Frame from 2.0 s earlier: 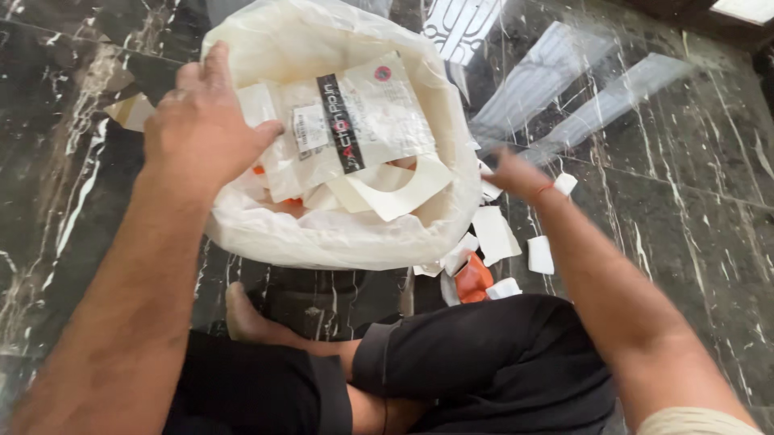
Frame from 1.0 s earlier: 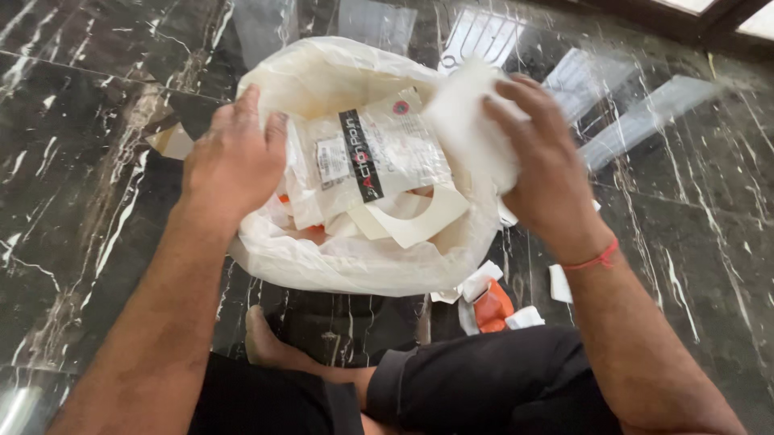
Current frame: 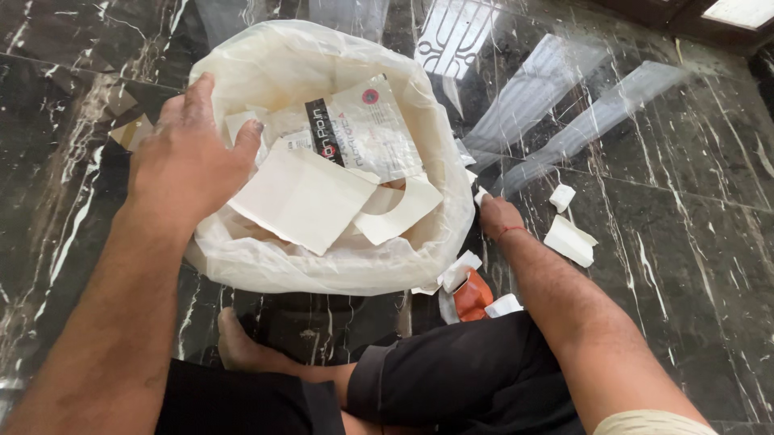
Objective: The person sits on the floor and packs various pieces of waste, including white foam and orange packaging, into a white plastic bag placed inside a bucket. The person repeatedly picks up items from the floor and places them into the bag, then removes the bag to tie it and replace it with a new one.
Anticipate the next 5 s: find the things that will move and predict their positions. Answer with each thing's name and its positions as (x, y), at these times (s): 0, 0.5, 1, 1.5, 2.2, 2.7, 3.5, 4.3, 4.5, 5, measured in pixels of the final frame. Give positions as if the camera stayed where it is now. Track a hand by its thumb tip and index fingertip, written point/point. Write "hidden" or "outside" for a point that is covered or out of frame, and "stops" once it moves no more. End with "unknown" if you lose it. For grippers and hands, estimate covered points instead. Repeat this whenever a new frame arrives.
foil ball with paper scrap: (480, 195) (530, 101) (363, 158) stops
orange packaging with white foam: (472, 294) (472, 294) (472, 294) (472, 294) (478, 267) (373, 127) (284, 135) stops
bunch of white paper scraps: (504, 306) (504, 306) (504, 306) (504, 306) (504, 306) (504, 306) (504, 303) (472, 264) (474, 248) (480, 210)
left hand: (252, 129)/(195, 76) (242, 120)/(190, 75) (247, 118)/(193, 79) (255, 134)/(195, 82) (250, 128)/(190, 75) (232, 94)/(203, 79) (260, 132)/(202, 81) stops
right hand: (485, 210)/(487, 206) (529, 106)/(528, 90) (484, 130)/(483, 119) (462, 261)/(467, 242) (482, 258)/(475, 236) (424, 149)/(447, 75) (506, 301)/(503, 284) (460, 243)/(456, 234) (446, 231)/(439, 217) (419, 260)/(411, 242)

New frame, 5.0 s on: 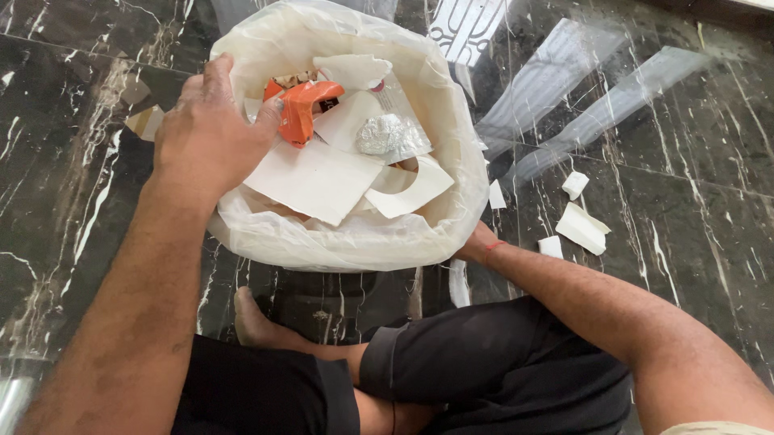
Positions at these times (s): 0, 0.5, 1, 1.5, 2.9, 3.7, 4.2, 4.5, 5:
bunch of white paper scraps: (493, 194) (502, 150) (375, 97) (345, 122) stops
torn white paper piece: (496, 195) (496, 195) (496, 195) (496, 195) (512, 56) (375, 142) stops
white foam block: (550, 248) (550, 248) (550, 248) (550, 248) (550, 248) (550, 248) (550, 248) (612, 194) (588, 214)
left hand: (272, 110)/(215, 55) (275, 108)/(218, 57) (257, 66)/(224, 58) (286, 110)/(220, 55) (264, 91)/(221, 62) (279, 111)/(223, 63) (285, 115)/(229, 62) (284, 117)/(231, 65) (274, 122)/(223, 68)
right hand: (429, 246)/(421, 228) (487, 166)/(498, 160) (408, 138)/(408, 29) (499, 136)/(508, 129) (530, 57)/(530, 64) (551, 130)/(572, 119) (536, 252)/(564, 257) (571, 204)/(584, 216) (560, 219)/(574, 224)

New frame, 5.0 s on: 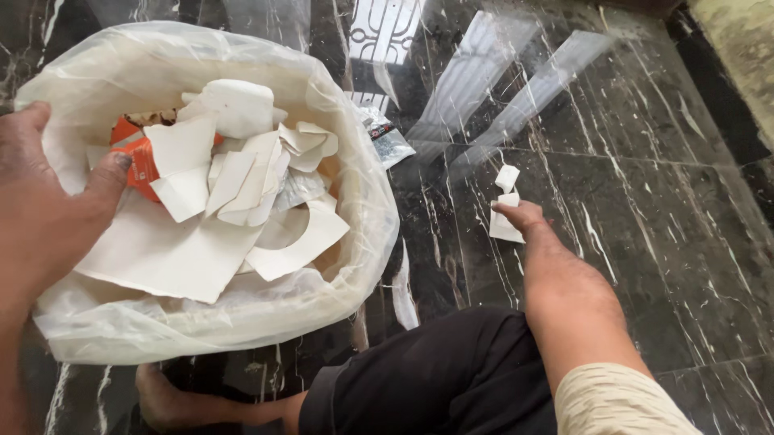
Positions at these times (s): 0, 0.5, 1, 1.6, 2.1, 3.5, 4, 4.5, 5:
cream plastic bucket: (212, 208) (212, 208) (212, 208) (212, 208) (212, 208) (218, 208) (224, 203) (233, 207) (188, 206)
white plastic bag: (212, 196) (212, 196) (212, 196) (212, 196) (212, 196) (217, 201) (221, 199) (233, 203) (198, 187)
white foam block: (508, 201) (489, 206) (485, 211) (487, 190) (364, 90) (310, 197) stops
folded white paper sheet: (505, 225) (488, 233) (483, 234) (462, 203) (270, 114) (213, 228) stops
small white foam cube: (507, 178) (507, 178) (507, 178) (507, 178) (507, 178) (496, 165) (438, 148) (382, 131) (331, 127)
printed plastic pouch: (386, 139) (386, 139) (386, 139) (386, 139) (386, 139) (386, 139) (363, 135) (391, 146) (375, 114)
left hand: (120, 161)/(31, 105) (127, 147)/(39, 94) (120, 146)/(27, 94) (114, 147)/(21, 96) (65, 114)/(31, 98) (71, 177)/(30, 113) (74, 180)/(32, 117) (90, 174)/(48, 119) (41, 155)/(4, 103)
right hand: (493, 204)/(508, 205) (480, 224)/(499, 210) (483, 224)/(496, 212) (479, 199)/(493, 187) (338, 109)/(352, 69) (485, 177)/(483, 171) (352, 142)/(366, 126) (362, 146)/(364, 145) (389, 114)/(381, 108)

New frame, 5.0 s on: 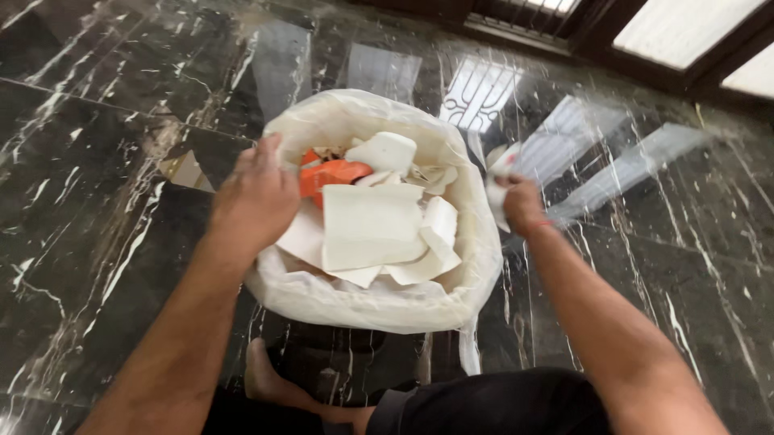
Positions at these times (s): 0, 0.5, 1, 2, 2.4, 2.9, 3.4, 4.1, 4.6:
cream plastic bucket: (373, 224) (344, 283) stops
white plastic bag: (373, 213) (376, 212) (382, 220) (399, 215) (391, 210) (388, 217) (382, 224) (398, 204) (374, 228)
small white foam cube: (459, 191) (367, 166) (366, 188) (372, 189) (372, 189) (372, 189) (372, 189) (372, 189) hidden
printed plastic pouch: (501, 184) (367, 214) (375, 232) (380, 236) (380, 236) (380, 236) (380, 236) (380, 236) hidden
left hand: (284, 172)/(272, 136) (287, 157)/(280, 136) (283, 179)/(291, 208) (287, 166)/(259, 122) (267, 145)/(266, 125) (274, 138)/(242, 96) (274, 152)/(278, 145) (296, 139)/(289, 83) (415, 230)/(399, 162)
right hand: (500, 185)/(493, 180) (386, 203)/(381, 202) (400, 208)/(395, 173) (519, 205)/(499, 205) (486, 167)/(467, 175) (492, 180)/(483, 176) (487, 263)/(496, 209) (515, 181)/(487, 159) (418, 220)/(406, 208)

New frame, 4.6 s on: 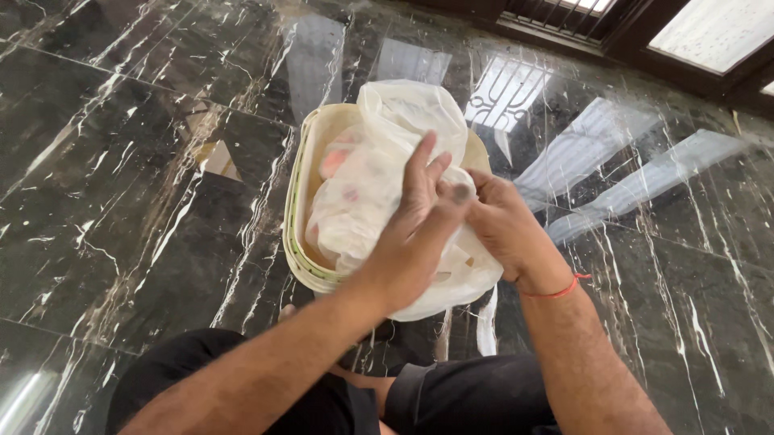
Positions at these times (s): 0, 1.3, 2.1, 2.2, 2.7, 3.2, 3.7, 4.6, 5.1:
cream plastic bucket: (369, 217) (425, 232) (300, 156) (301, 152) (279, 126) (263, 125) stops
white plastic bag: (405, 199) (560, 97) (623, 135) (610, 146) (548, 155) (496, 205) (489, 206) (485, 230) (508, 234)
left hand: (455, 190)/(437, 135) (355, 199)/(325, 141) (331, 137)/(284, 88) (393, 183)/(353, 121) (346, 179)/(354, 154) (405, 261)/(401, 249) (386, 230)/(376, 228) (375, 180)/(388, 215) (439, 189)/(452, 197)
right hand: (448, 192)/(435, 184) outside outside outside (765, 124)/(731, 120) (612, 252)/(622, 250) (628, 242)/(645, 247) (525, 290)/(519, 274) (555, 299)/(547, 277)

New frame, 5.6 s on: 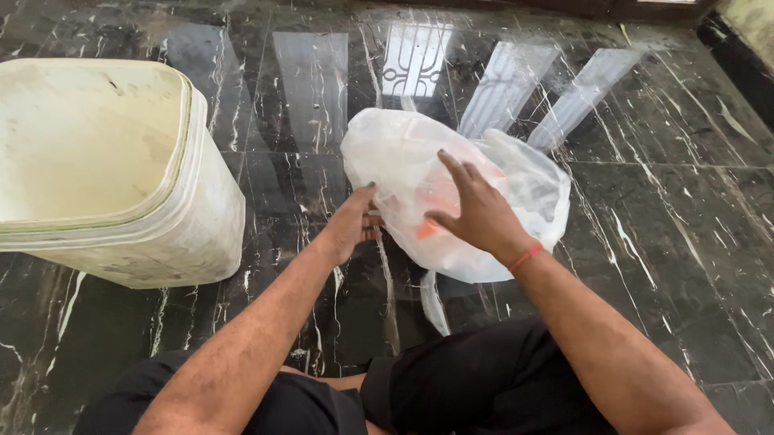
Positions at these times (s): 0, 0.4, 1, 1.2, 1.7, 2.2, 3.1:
white plastic bag: (447, 193) (453, 197) (453, 212) (454, 215) (457, 220) (458, 220) (520, 143)
left hand: (369, 184)/(384, 197) (335, 186)/(341, 201) (386, 207)/(396, 229) (390, 214)/(396, 235) (367, 197)/(394, 224) (393, 222)/(408, 233) (388, 61)/(393, 84)
right hand: (436, 208)/(445, 157) (493, 180)/(490, 170) (514, 178)/(499, 166) (490, 188)/(474, 186) (473, 215)/(461, 217) (461, 240)/(452, 237) (676, 115)/(669, 126)

